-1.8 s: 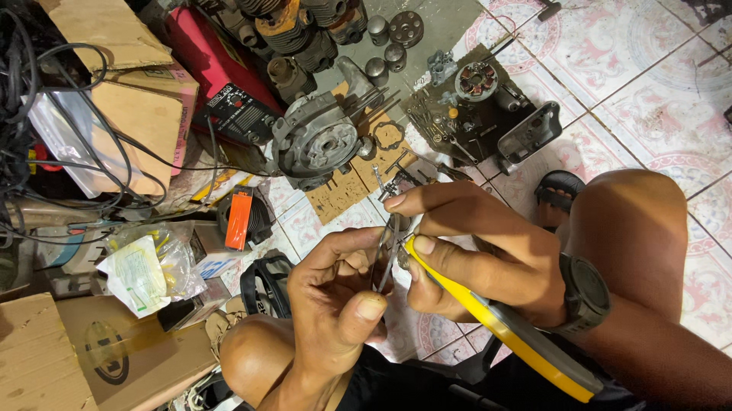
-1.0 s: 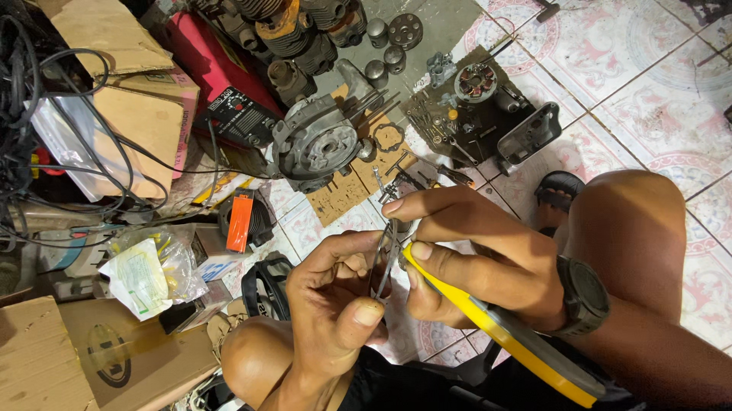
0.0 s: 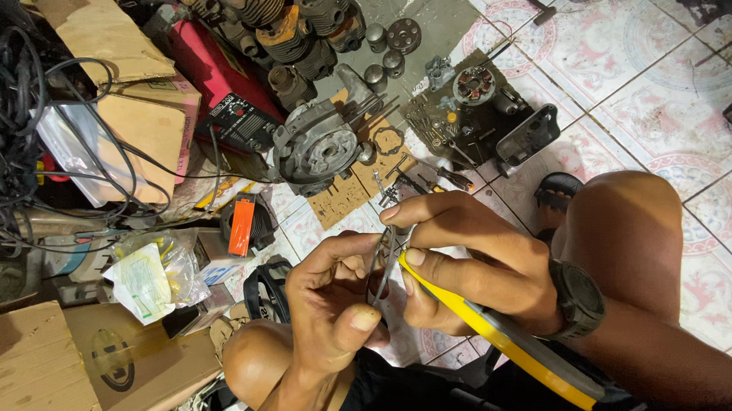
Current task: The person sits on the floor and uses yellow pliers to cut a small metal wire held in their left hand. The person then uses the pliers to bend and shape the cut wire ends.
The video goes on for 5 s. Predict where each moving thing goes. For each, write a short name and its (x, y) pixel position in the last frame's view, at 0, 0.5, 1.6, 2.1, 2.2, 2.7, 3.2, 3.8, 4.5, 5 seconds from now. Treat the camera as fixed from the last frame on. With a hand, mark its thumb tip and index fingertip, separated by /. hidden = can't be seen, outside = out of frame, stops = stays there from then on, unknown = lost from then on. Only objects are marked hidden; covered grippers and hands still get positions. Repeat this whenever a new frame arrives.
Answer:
yellow and grey utility knife: (499, 333) (500, 334) (503, 331) (506, 332) (504, 334) (497, 331) (494, 323) (498, 339) (505, 315) (498, 312)
thin metal ring: (381, 266) (382, 267) (381, 262) (383, 264) (382, 262) (379, 260) (380, 252) (380, 268) (394, 274) (374, 285)
left hand: (368, 313)/(380, 242) (368, 314)/(378, 243) (368, 310)/(377, 240) (373, 311)/(383, 244) (373, 309)/(383, 243) (364, 304)/(380, 245) (363, 298)/(377, 240) (366, 314)/(377, 241) (384, 332)/(374, 240) (361, 346)/(368, 246)
right hand: (409, 290)/(413, 262) (410, 292)/(421, 268) (414, 289)/(414, 255) (419, 294)/(422, 258) (410, 287)/(417, 256) (407, 286)/(410, 255) (408, 280)/(417, 258) (413, 305)/(421, 274) (421, 273)/(416, 256) (405, 283)/(408, 256)

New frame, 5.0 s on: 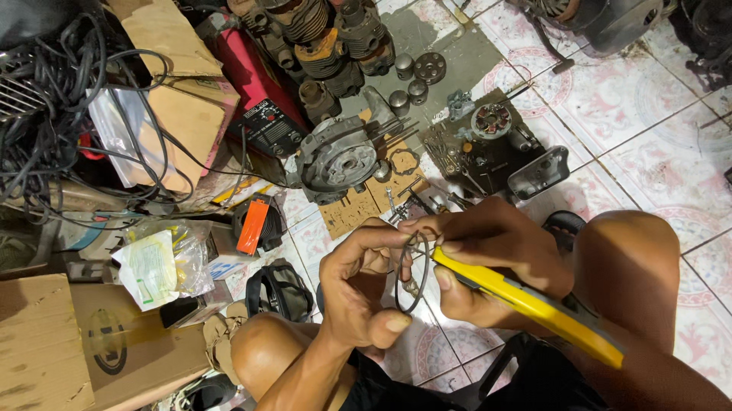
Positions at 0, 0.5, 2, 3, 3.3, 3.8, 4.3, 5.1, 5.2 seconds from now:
yellow and grey utility knife: (524, 303) (532, 308) (452, 200) (444, 219) (446, 221) (443, 224) (443, 229) stops
thin metal ring: (412, 272) (412, 271) (376, 204) (365, 216) stops
left hand: (401, 320)/(405, 240) (398, 322)/(407, 236) (369, 234)/(377, 186) (354, 246)/(372, 189) (354, 245)/(371, 190) (350, 244)/(369, 187) (353, 250)/(371, 195) stops
right hand: (439, 273)/(446, 247) (445, 278)/(453, 252) (387, 184)/(399, 183) (368, 195)/(372, 186) (367, 193)/(374, 187) (366, 200)/(374, 190) (366, 203)/(373, 194) stops

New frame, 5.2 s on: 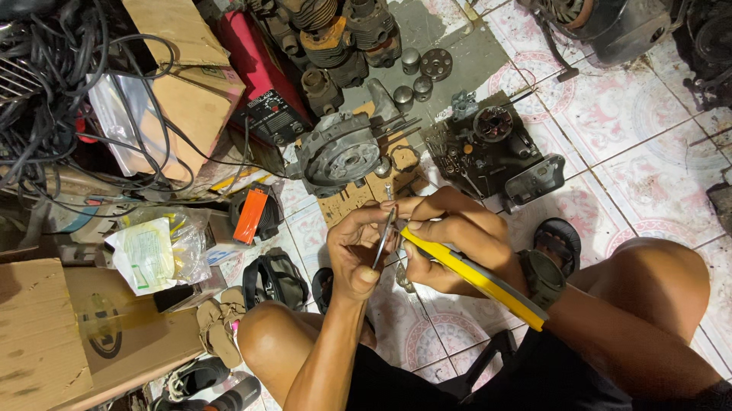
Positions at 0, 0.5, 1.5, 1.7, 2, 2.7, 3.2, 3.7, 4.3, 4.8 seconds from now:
yellow and grey utility knife: (471, 273) (472, 275) (476, 278) (477, 279) (476, 280) (477, 283) (481, 280) (488, 275) (487, 270) (486, 267)
thin metal ring: (383, 239) (386, 238) (388, 240) (388, 242) (387, 243) (386, 246) (390, 246) (396, 248) (412, 250) (397, 256)
left hand: (371, 273)/(389, 209) (374, 276)/(388, 212) (378, 279)/(392, 210) (377, 282)/(389, 215) (377, 286)/(390, 215) (376, 286)/(387, 215) (382, 287)/(391, 217) (391, 296)/(392, 214) (432, 295)/(404, 207) (407, 301)/(395, 215)
right hand: (400, 240)/(409, 232) (402, 243)/(408, 235) (405, 244)/(410, 236) (407, 244)/(411, 234) (405, 245)/(409, 235) (403, 251)/(410, 246) (404, 248)/(412, 245) (411, 242)/(417, 236) (419, 242)/(425, 235) (416, 249)/(416, 234)

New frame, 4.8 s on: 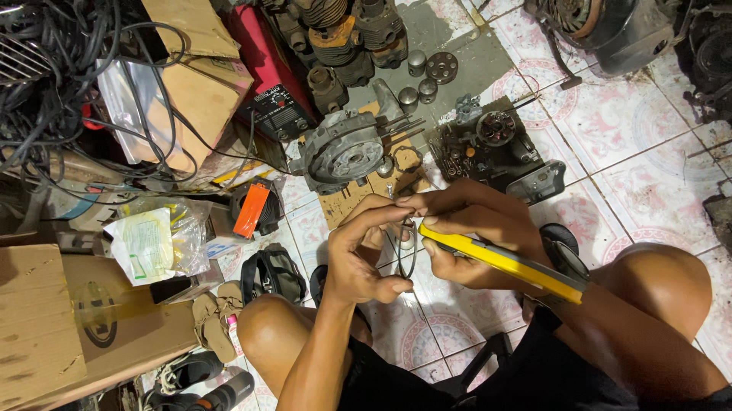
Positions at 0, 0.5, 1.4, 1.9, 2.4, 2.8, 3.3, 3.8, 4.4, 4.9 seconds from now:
yellow and grey utility knife: (496, 259) (499, 273) (491, 284) (492, 286) (492, 289) (492, 291) stops
thin metal ring: (407, 248) (405, 247) (398, 244) (396, 247) stops
left hand: (416, 292)/(406, 208) (407, 293)/(405, 211) (392, 291)/(400, 213) (391, 293)/(398, 216) stops
right hand: (427, 241)/(428, 226) (432, 245)/(431, 233) (424, 246)/(425, 240) (424, 246)/(425, 240) (427, 247)/(429, 244) (420, 254)/(424, 248) stops

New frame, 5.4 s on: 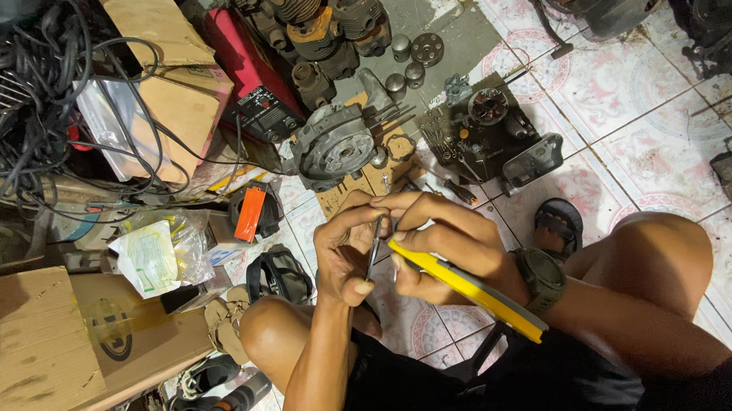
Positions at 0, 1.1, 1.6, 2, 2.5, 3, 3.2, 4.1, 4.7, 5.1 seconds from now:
yellow and grey utility knife: (465, 287) (476, 274) (470, 277) (467, 279) (465, 280) (463, 283) (464, 285) (460, 287) (460, 291) (477, 276)
right hand: (387, 251)/(390, 247) (400, 238)/(408, 232) (396, 248)/(402, 239) (394, 250)/(397, 243) (393, 250)/(396, 243) (391, 254)/(395, 250) (388, 254)/(394, 247) (384, 260)/(391, 254) (384, 258)/(392, 255) (393, 252)/(398, 237)

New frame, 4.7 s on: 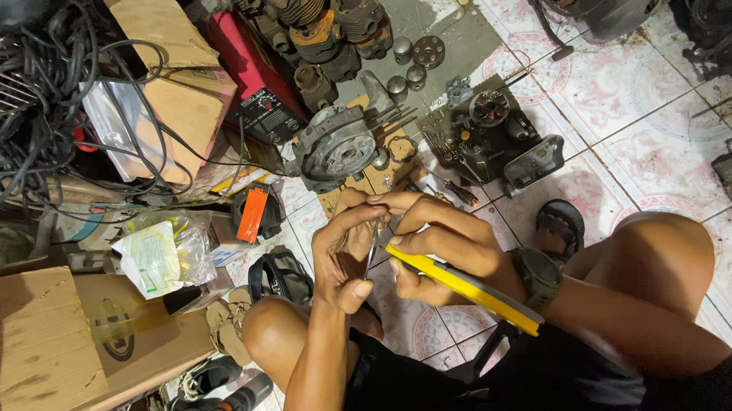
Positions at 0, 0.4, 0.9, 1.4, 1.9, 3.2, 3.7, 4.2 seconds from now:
yellow and grey utility knife: (461, 285) (478, 270) (471, 267) (482, 262) (479, 261) (479, 268) (476, 271) (476, 274)
thin metal ring: (372, 248) (371, 249) (378, 247) (397, 247) (404, 249) (383, 252) stops
left hand: (372, 292)/(379, 207) (372, 293)/(378, 206) (379, 293)/(383, 202) (406, 291)/(395, 208) (417, 292)/(399, 209) (388, 292)/(383, 213) stops
right hand: (386, 254)/(393, 251) (395, 248)/(400, 233) (398, 242)/(404, 233) (410, 231)/(415, 224) (409, 236)/(411, 224) (407, 248)/(405, 237) stops

